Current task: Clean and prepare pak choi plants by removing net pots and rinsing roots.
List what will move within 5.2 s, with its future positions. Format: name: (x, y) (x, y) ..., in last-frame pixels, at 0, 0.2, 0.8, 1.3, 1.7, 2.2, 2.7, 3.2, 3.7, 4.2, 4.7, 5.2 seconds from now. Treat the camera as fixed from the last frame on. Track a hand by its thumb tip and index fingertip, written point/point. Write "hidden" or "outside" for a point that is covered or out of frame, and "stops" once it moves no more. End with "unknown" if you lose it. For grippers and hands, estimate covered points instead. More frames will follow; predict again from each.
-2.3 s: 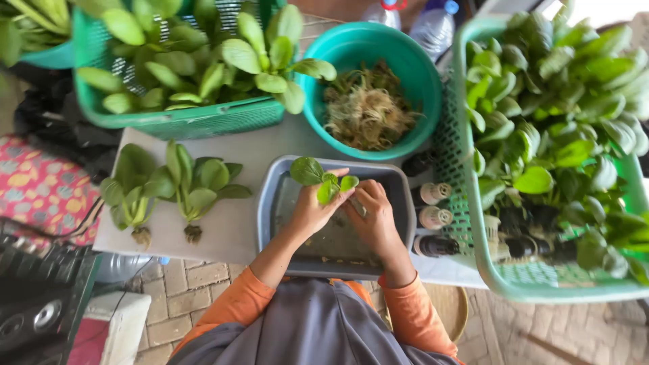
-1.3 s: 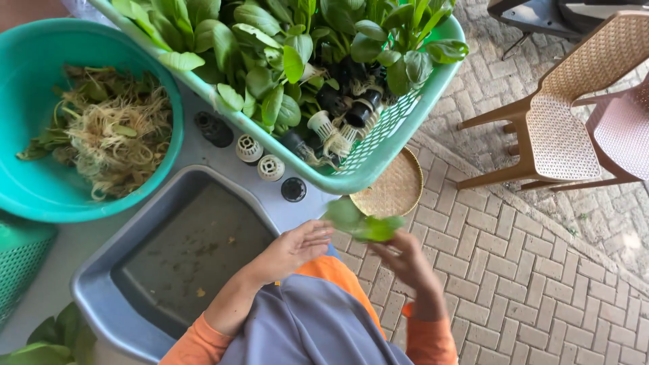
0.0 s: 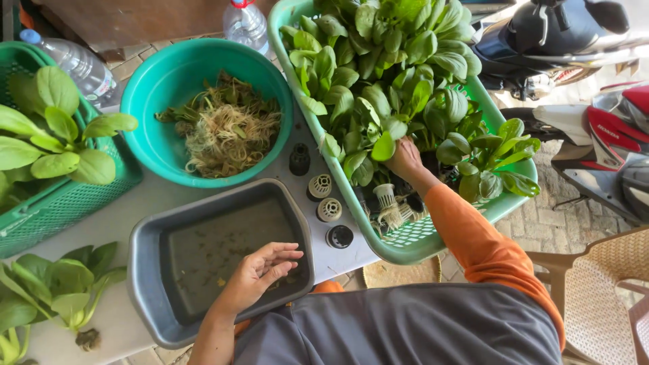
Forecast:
pak choi plant with broad leaves: (390, 132) (387, 129) (430, 149) (192, 238) (127, 263) (145, 262) (143, 261) (95, 271) (122, 268) (146, 257) (162, 233) (205, 235)
white net pot: hidden hidden hidden (265, 220) (204, 239) (225, 241) (220, 230) (221, 231) (222, 232) (223, 232) (361, 246) (348, 247)
left hand: (289, 265)/(296, 248) (283, 267)/(290, 249) (297, 266)/(308, 253) (249, 242)/(231, 210) (182, 263)/(160, 233) (194, 268)/(180, 237) (195, 254)/(182, 230) (106, 273)/(122, 242) (155, 258)/(117, 240) (197, 247)/(185, 228) (215, 236)/(202, 212) (246, 252)/(244, 218)
right hand: (377, 156)/(384, 143) (394, 153)/(402, 133) (459, 185)/(455, 180) (244, 246)/(249, 209) (233, 228)/(221, 220) (235, 237)/(221, 237) (226, 241)/(217, 237) (226, 157)/(220, 145) (253, 118)/(258, 114) (224, 237)/(218, 231) (359, 261)/(362, 238) (331, 256)/(339, 229)

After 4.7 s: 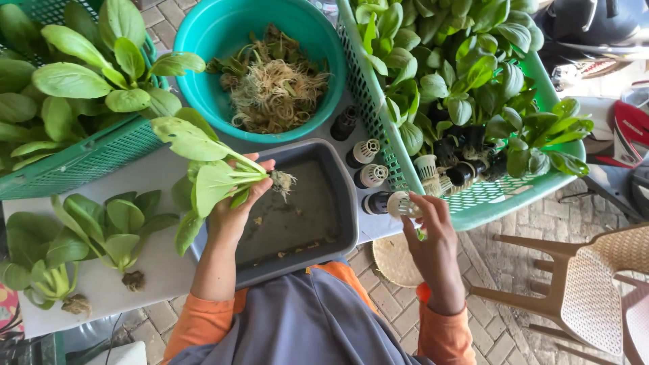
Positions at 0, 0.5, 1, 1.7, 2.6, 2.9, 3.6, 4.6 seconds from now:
pak choi plant with broad leaves: (218, 174) (258, 181) (255, 195) (228, 195) (261, 205) (253, 186) (258, 196) (227, 187)
white net pot: (402, 205) (387, 205) (390, 212) stops
left hand: (268, 182)/(255, 157) (299, 199)/(295, 167) (302, 215)/(282, 167) (275, 209)/(262, 175) (262, 216)/(256, 188) (274, 205)/(263, 187) (250, 198)/(253, 185) (261, 192)/(249, 174)
right hand: (403, 217)/(411, 194) (375, 212)/(386, 185) (295, 212)/(291, 191) (278, 203)/(277, 197) (278, 197)/(270, 182) (268, 215)/(261, 193) (279, 201)/(274, 192) (265, 203)/(263, 197)

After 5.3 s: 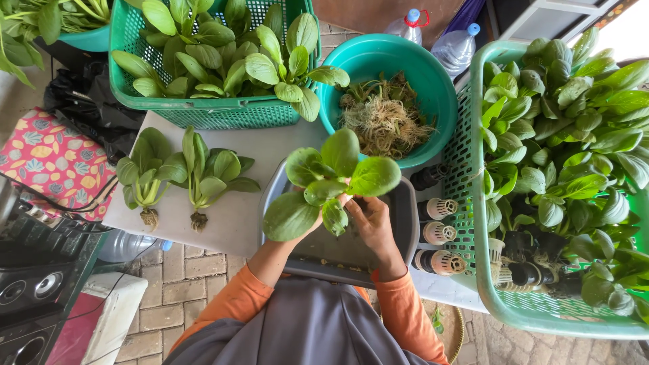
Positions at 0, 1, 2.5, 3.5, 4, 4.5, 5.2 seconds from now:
pak choi plant with broad leaves: (330, 185) (314, 175) (367, 220) outside hidden hidden hidden
pak choi plant with oval leaves: (611, 277) (611, 277) (611, 277) (611, 277) (611, 277) (634, 277) (551, 197)
black net pot: hidden hidden hidden hidden hidden (585, 292) (520, 238)
left hand: (345, 199)/(342, 178) (342, 188)/(346, 175) (361, 219)/(364, 196) (417, 301)/(435, 276) (415, 280)/(427, 254) (403, 268)/(413, 243) (540, 251)/(538, 234)
right hand: (348, 202)/(344, 196) (354, 204)/(356, 201) (366, 243)/(383, 197) outside (584, 305)/outside outside (606, 253)/(619, 235)

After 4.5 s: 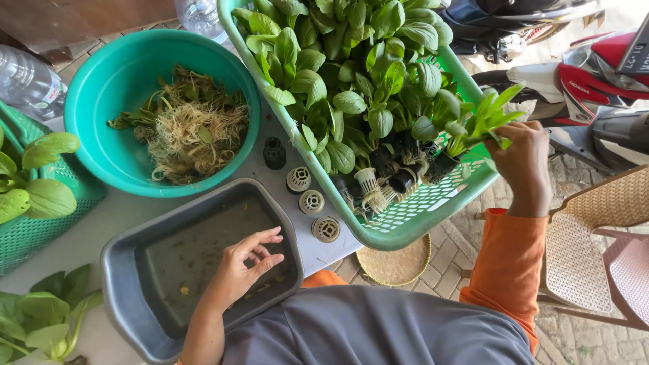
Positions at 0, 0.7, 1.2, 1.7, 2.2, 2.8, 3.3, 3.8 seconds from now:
pak choi plant with oval leaves: (479, 124) (373, 106) (350, 140) (225, 216) (165, 257) (170, 237) (119, 217) (79, 227)
black net pot: (442, 166) (356, 165) (314, 184) (263, 207) (171, 244) (164, 253) (159, 261) (133, 270)
left hand: (280, 259)/(278, 230) (373, 167)/(368, 151) (352, 180)/(336, 136) (230, 248)/(235, 163) (184, 265)/(115, 232) (172, 254)/(117, 242) (146, 253)/(121, 249) (95, 265)/(93, 241)
right hand: (487, 140)/(491, 133) (395, 147)/(390, 128) (430, 182)/(431, 164) (293, 208)/(288, 201) (205, 223)/(236, 226) (188, 244)/(186, 247) (183, 260)/(193, 261) (208, 199)/(197, 203)

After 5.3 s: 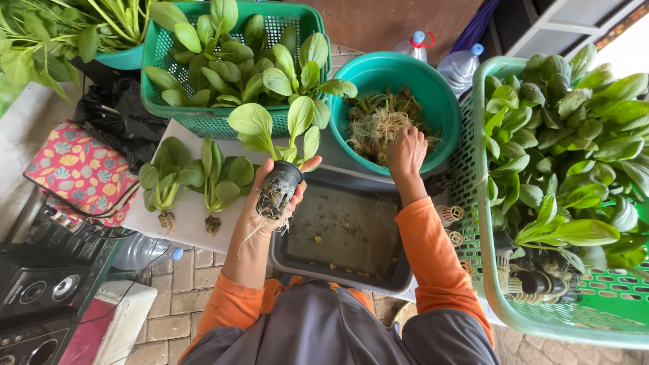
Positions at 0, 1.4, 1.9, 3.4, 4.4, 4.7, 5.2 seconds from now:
pak choi plant with oval leaves: (281, 132) (351, 173) (357, 196) (364, 211) (360, 213) (363, 225) (341, 187)
black net pot: (278, 191) (467, 242) (454, 241) (455, 249) stops
left hand: (263, 159)/(317, 162) (370, 187)/(375, 173) (366, 201)/(370, 183) (378, 217)/(382, 198) (360, 204)/(377, 192) (374, 205)/(378, 207) (363, 198)/(369, 194)
right hand: (402, 140)/(402, 130) (467, 249)/(487, 227) (453, 242)/(467, 220) (381, 219)/(379, 205) (378, 212)/(387, 209) (384, 211)/(390, 213) (380, 222)/(376, 215)

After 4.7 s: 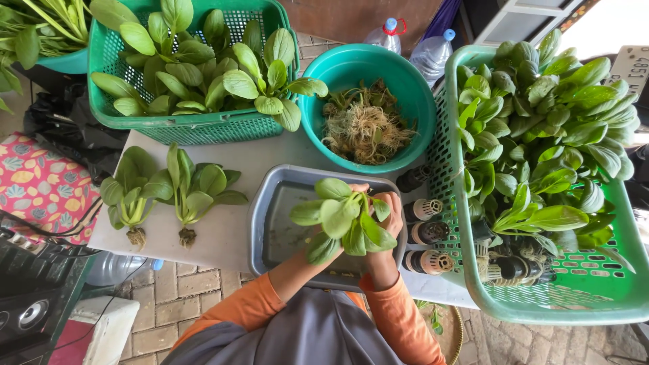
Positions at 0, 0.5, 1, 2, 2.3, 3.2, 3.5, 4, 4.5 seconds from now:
pak choi plant with oval leaves: (343, 218) (317, 182) (324, 199) (327, 184) (323, 179) (336, 214) (304, 191) (297, 174) (315, 220)
left hand: (352, 197)/(356, 199) (340, 191)/(347, 186) (354, 206)/(345, 190) (352, 205)/(336, 186) (348, 204)/(337, 185) (339, 209)/(334, 197) (334, 203)/(327, 194) (333, 201)/(327, 190) (334, 210)/(333, 199)
right hand: (363, 203)/(369, 204) (359, 214)/(355, 208) (356, 206)/(359, 204) (358, 209)/(356, 197) (355, 214)/(352, 206) (344, 207)/(348, 198) (343, 212)/(339, 203) (346, 212)/(341, 209) (333, 213)/(344, 203)

